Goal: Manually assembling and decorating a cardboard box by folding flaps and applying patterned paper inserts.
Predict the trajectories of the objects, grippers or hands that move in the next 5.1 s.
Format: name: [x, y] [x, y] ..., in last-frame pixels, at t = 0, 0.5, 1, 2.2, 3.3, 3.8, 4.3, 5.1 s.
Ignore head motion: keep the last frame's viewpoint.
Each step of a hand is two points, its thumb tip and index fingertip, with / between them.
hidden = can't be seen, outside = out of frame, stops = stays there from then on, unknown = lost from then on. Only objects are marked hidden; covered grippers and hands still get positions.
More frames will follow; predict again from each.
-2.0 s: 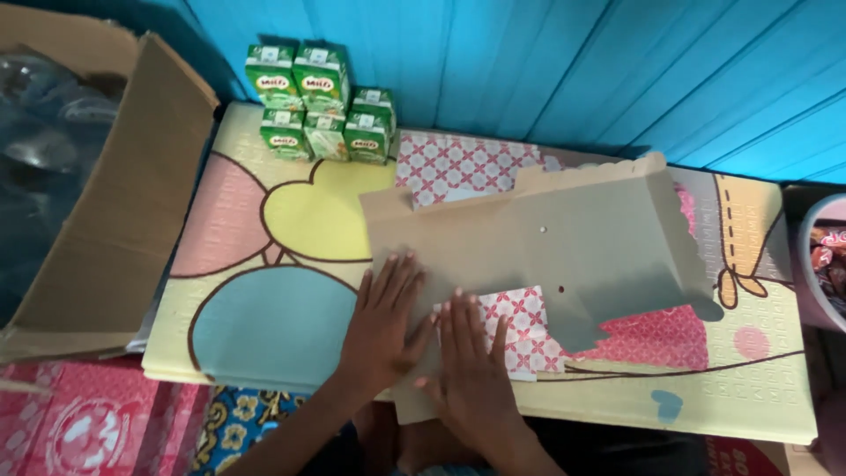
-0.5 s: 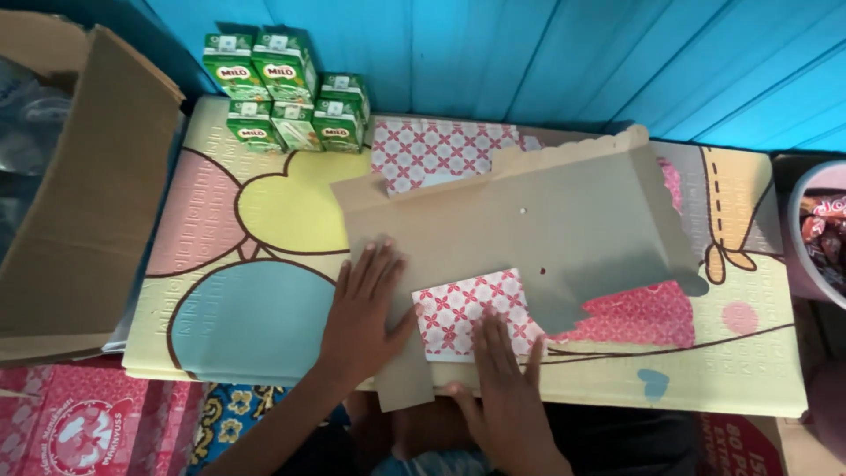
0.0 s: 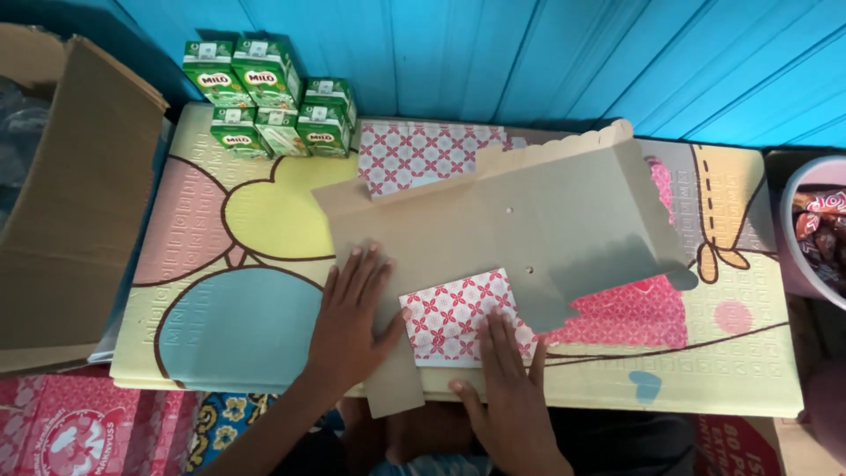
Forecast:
unfolded cardboard box blank with pink patterned flaps: [489, 251] [489, 251] [481, 246] [508, 259] [504, 263] [507, 266] [510, 267] [517, 267]
left hand: [405, 315]/[388, 262] [405, 316]/[386, 263] [412, 341]/[409, 321] [391, 372]/[384, 343] [418, 370]/[412, 355] [420, 373]/[417, 354] [421, 375]/[420, 354] [422, 370]/[424, 345]
right hand: [455, 386]/[485, 325] [455, 382]/[489, 323] [496, 373]/[481, 385] [556, 320]/[526, 351] [545, 317]/[515, 332] [529, 321]/[500, 339] [513, 326]/[489, 345] [490, 331]/[471, 365]

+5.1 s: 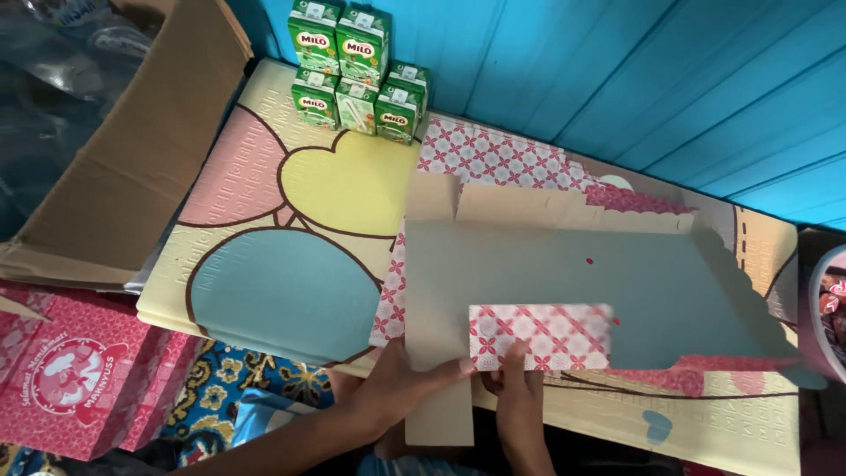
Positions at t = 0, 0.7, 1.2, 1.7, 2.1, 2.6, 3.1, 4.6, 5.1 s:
unfolded cardboard box blank with pink patterned flaps: [566, 288] [568, 290] [569, 289] [566, 286] [562, 284] [559, 281] [558, 281] [545, 281] [540, 282]
left hand: [464, 371]/[460, 347] [462, 371]/[460, 343] [462, 369]/[459, 338] [456, 362]/[453, 344] [452, 361]/[452, 348] [449, 358]/[446, 347] [448, 358]/[447, 347] [435, 340]/[434, 283] [425, 339]/[427, 282]
right hand: [522, 346]/[495, 375] [491, 350]/[479, 349] [477, 354]/[470, 351] [513, 343]/[479, 363] [525, 342]/[480, 363] [548, 340]/[494, 355] [560, 337]/[503, 349] [439, 424]/[491, 377] [439, 345]/[491, 294]

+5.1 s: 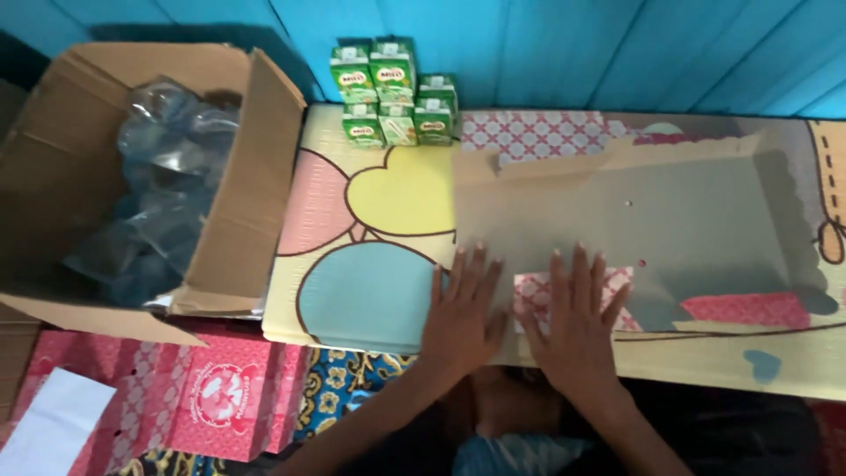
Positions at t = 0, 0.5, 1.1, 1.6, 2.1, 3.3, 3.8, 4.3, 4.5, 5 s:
unfolded cardboard box blank with pink patterned flaps: [608, 239] [617, 237] [617, 237] [601, 233] [596, 234] [655, 234] [679, 222] [667, 229] [666, 224] [640, 230]
left hand: [505, 312]/[496, 260] [509, 317]/[501, 262] [511, 314]/[511, 258] [500, 304]/[508, 253] [499, 307]/[507, 256] [539, 285]/[546, 258] [614, 292]/[624, 259] [650, 319]/[664, 294] [640, 319]/[660, 293] [637, 322]/[624, 313]
right hand: [519, 316]/[560, 259] [524, 341]/[572, 291] outside/[774, 472] outside outside unknown

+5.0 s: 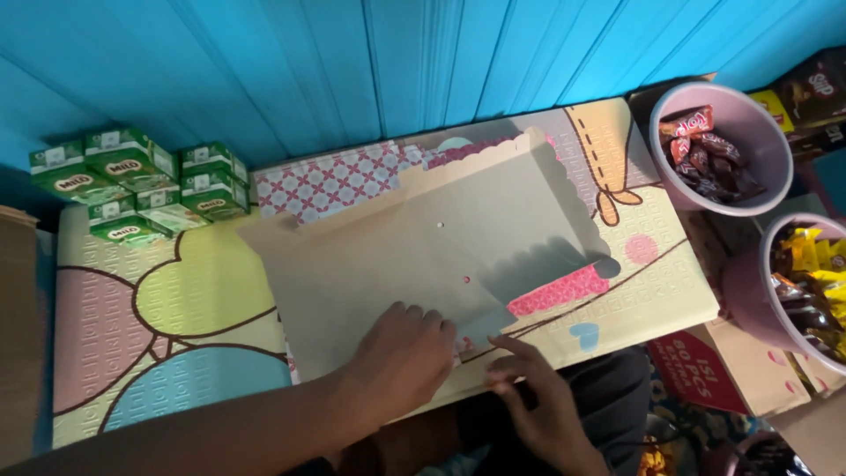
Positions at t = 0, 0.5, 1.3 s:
left hand: [449, 356]/[437, 350] [443, 349]/[441, 344] [430, 335]/[416, 323]

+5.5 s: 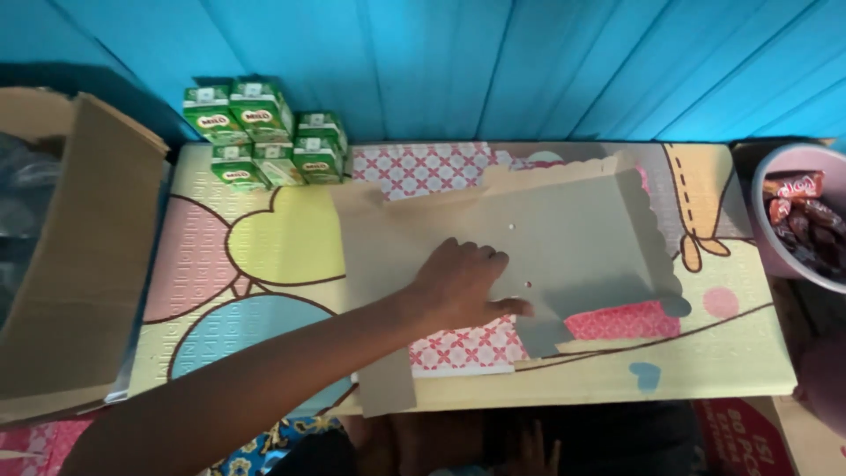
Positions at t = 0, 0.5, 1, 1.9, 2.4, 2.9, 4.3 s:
unfolded cardboard box blank with pink patterned flaps: [496, 262] [492, 265] [476, 280] [488, 292] [487, 296] [487, 295] [487, 282]
left hand: [526, 311]/[488, 271] [405, 215]/[410, 186] [375, 254]/[382, 247] [528, 396]/[548, 316] [522, 386]/[543, 323] [523, 386]/[544, 326] [528, 402]/[545, 324]
right hand: [487, 459]/[512, 422] [474, 433]/[477, 397] [478, 382]/[500, 331] [628, 409]/[650, 359] [496, 417]/[531, 352] [484, 420]/[517, 347] [563, 406]/[589, 351]

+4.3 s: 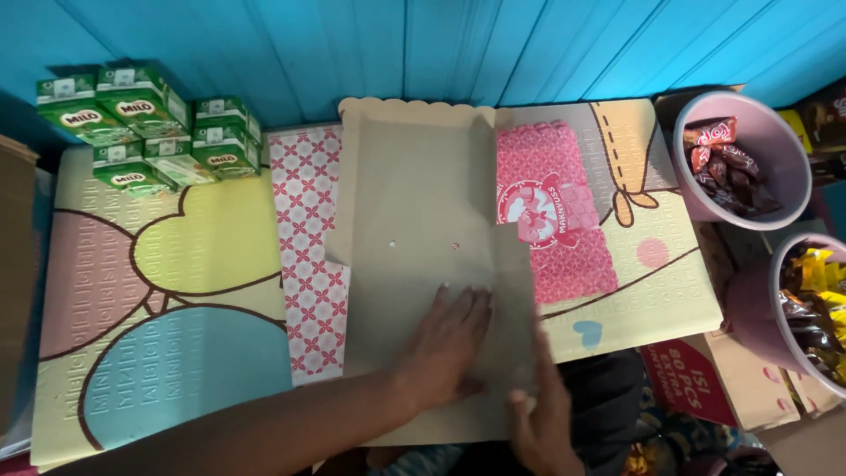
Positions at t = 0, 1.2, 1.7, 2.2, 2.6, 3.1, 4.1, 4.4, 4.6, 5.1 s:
left hand: [479, 385]/[489, 306] [467, 401]/[486, 327] [468, 423]/[481, 352] [465, 423]/[482, 351] [468, 409]/[483, 367] [465, 417]/[483, 368] [456, 416]/[474, 395] [450, 413]/[464, 386] [456, 333]/[444, 334] [454, 322]/[438, 322]
right hand: [509, 391]/[531, 331] [538, 404]/[541, 329] [530, 402]/[540, 327] [531, 400]/[543, 328] [508, 403]/[523, 335] [479, 413]/[491, 343] [450, 425]/[457, 345] [497, 429]/[509, 348] [482, 430]/[482, 341] [470, 351]/[497, 277]

